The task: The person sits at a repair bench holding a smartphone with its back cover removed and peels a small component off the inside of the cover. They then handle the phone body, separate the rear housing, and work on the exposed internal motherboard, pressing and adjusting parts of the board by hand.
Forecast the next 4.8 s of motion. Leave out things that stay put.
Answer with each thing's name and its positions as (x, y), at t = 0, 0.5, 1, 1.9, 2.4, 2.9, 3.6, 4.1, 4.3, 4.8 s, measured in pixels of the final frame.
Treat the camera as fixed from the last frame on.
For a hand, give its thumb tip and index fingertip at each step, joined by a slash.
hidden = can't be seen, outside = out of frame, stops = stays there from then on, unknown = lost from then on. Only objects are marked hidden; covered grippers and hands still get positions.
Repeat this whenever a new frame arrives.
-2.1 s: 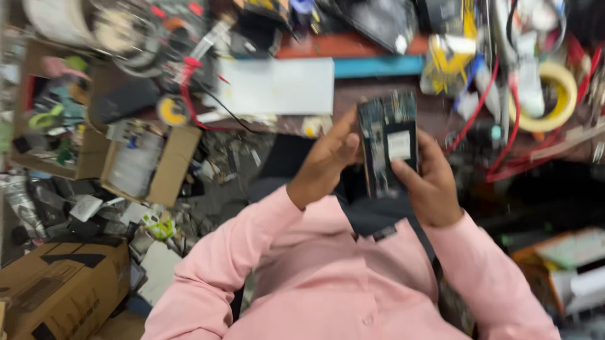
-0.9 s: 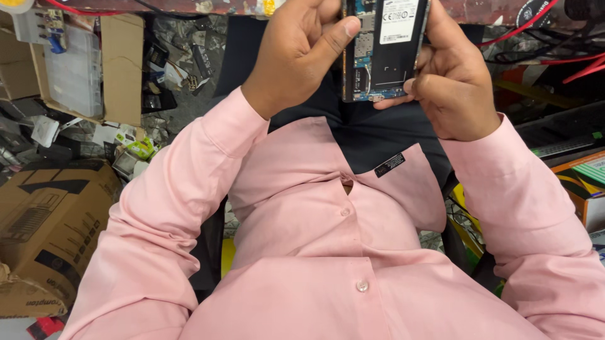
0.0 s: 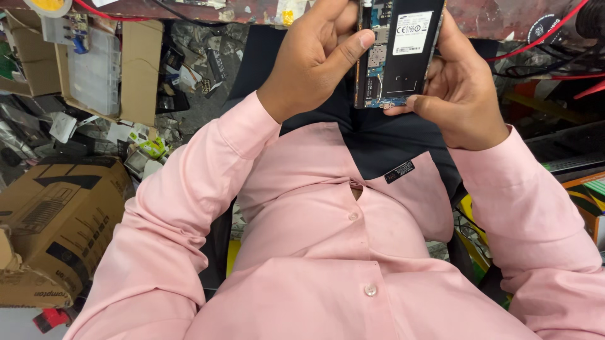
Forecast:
opened smartphone with exposed motherboard: (399, 40) (397, 41) (395, 41) (397, 40) (396, 41) (396, 39) (401, 49) (412, 68) stops
left hand: (372, 38)/(379, 1) (369, 38)/outside (361, 30)/(375, 2) (356, 53)/(372, 17) (359, 47)/(368, 19) (369, 47)/(369, 23) (357, 30)/outside (391, 92)/(370, 16) (397, 89)/(377, 21) (397, 88)/(378, 20)
right hand: (407, 98)/(423, 1) (409, 100)/(422, 4) (415, 103)/(421, 3) (418, 99)/outside (413, 98)/(424, 0) (413, 97)/(424, 3) (424, 78)/outside (434, 88)/(411, 10) (433, 92)/(407, 13) (433, 90)/(409, 19)

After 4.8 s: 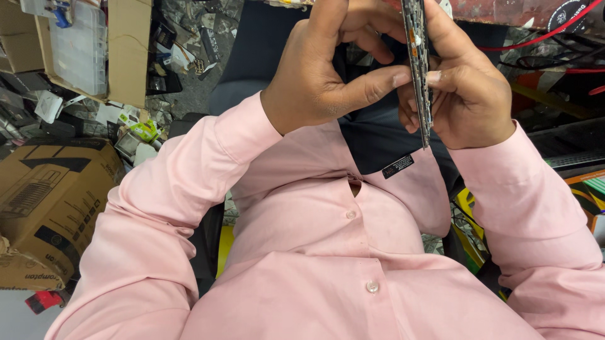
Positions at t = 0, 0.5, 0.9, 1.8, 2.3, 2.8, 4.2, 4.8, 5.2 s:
opened smartphone with exposed motherboard: (417, 55) (412, 52) (409, 45) (413, 38) (409, 39) (412, 38) (383, 29) (380, 35) (392, 37)
left hand: (400, 78)/(384, 1) (375, 64)/(375, 6) (363, 58)/outside (360, 47)/outside (358, 48)/outside (360, 46)/outside (363, 29)/(359, 19) (360, 23)/(361, 10) (361, 26)/(347, 24)
right hand: (438, 81)/(416, 1) (441, 78)/outside (443, 79)/outside (450, 71)/outside (447, 74)/outside (448, 73)/outside (443, 81)/(436, 39) (436, 81)/(428, 29) (445, 87)/(468, 18)

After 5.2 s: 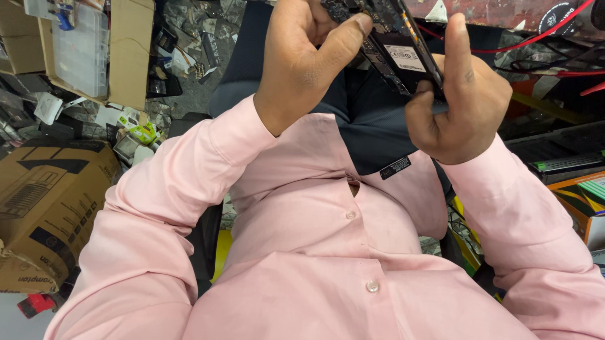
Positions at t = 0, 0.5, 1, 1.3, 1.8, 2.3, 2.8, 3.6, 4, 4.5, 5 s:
opened smartphone with exposed motherboard: (389, 40) (404, 39) (398, 32) (403, 53) (401, 72) (399, 79) (405, 57) (403, 45) (403, 40) (406, 44) (412, 49)
left hand: (359, 29)/(345, 27) (376, 48)/(359, 14) (364, 40)/(346, 22) (372, 63)/outside (355, 76)/outside (351, 79)/(378, 14) (362, 47)/(361, 22) (347, 29)/(348, 36) (351, 24)/(357, 25) (360, 28)/(367, 21) (352, 21)/(347, 52)
right hand: (441, 89)/(462, 21) (436, 75)/outside (432, 72)/outside (463, 47)/(438, 51) (455, 60)/(436, 70) (454, 70)/(435, 84) (462, 45)/(443, 59) (453, 70)/(443, 18) (447, 67)/(445, 8) (446, 61)/(442, 6) (466, 60)/(427, 28)

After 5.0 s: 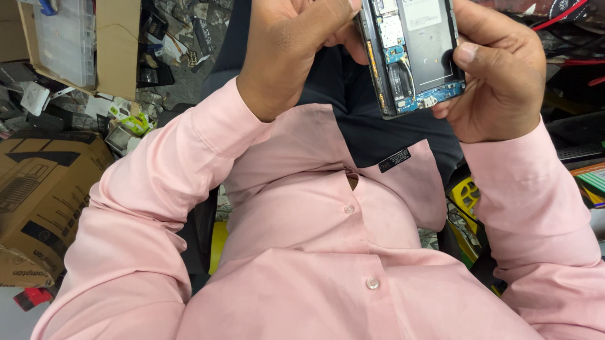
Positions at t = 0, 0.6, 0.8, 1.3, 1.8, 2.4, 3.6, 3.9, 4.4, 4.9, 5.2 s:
opened smartphone with exposed motherboard: (411, 36) (405, 30) (406, 28) (404, 31) (405, 32) (403, 34) (398, 38) (398, 46) (398, 49) (396, 48) (391, 40)
left hand: (348, 6)/(344, 39) (353, 33)/(361, 8) (354, 36)/(356, 7) (360, 17)/(362, 6) (360, 14)/(363, 11) (363, 20)/(353, 24) (363, 22)/(339, 48) (366, 40)/(350, 41) (361, 28)/(358, 32) (348, 23)/(361, 33) (337, 13)/(355, 39)
right hand: (467, 49)/(427, 14) (441, 53)/outside (438, 52)/outside (436, 54)/outside (434, 56)/outside (433, 54)/(429, 4) (433, 56)/(426, 7) (433, 60)/(423, 15) (428, 59)/(420, 14) (429, 59)/(425, 13) (427, 55)/(426, 5)

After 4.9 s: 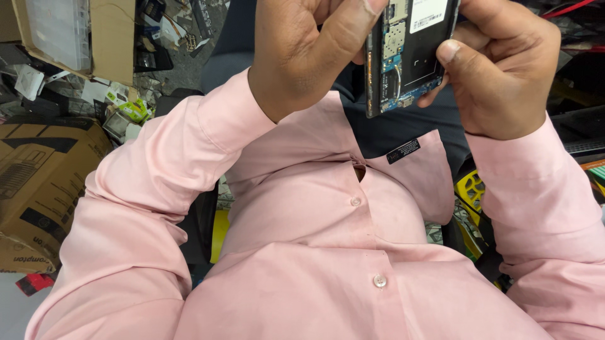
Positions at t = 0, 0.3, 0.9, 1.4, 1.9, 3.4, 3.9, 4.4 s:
opened smartphone with exposed motherboard: (413, 33) (409, 24) (410, 3) outside (361, 8) hidden hidden hidden
left hand: (365, 5)/(378, 16) outside/(371, 23) outside (340, 5)/outside (342, 19)/outside (396, 99)/(401, 77) (397, 79)/(395, 54) (395, 84)/(388, 63)
right hand: (446, 46)/outside (445, 42)/outside (434, 47)/outside (412, 61)/(421, 1) (397, 66)/(405, 12) unknown

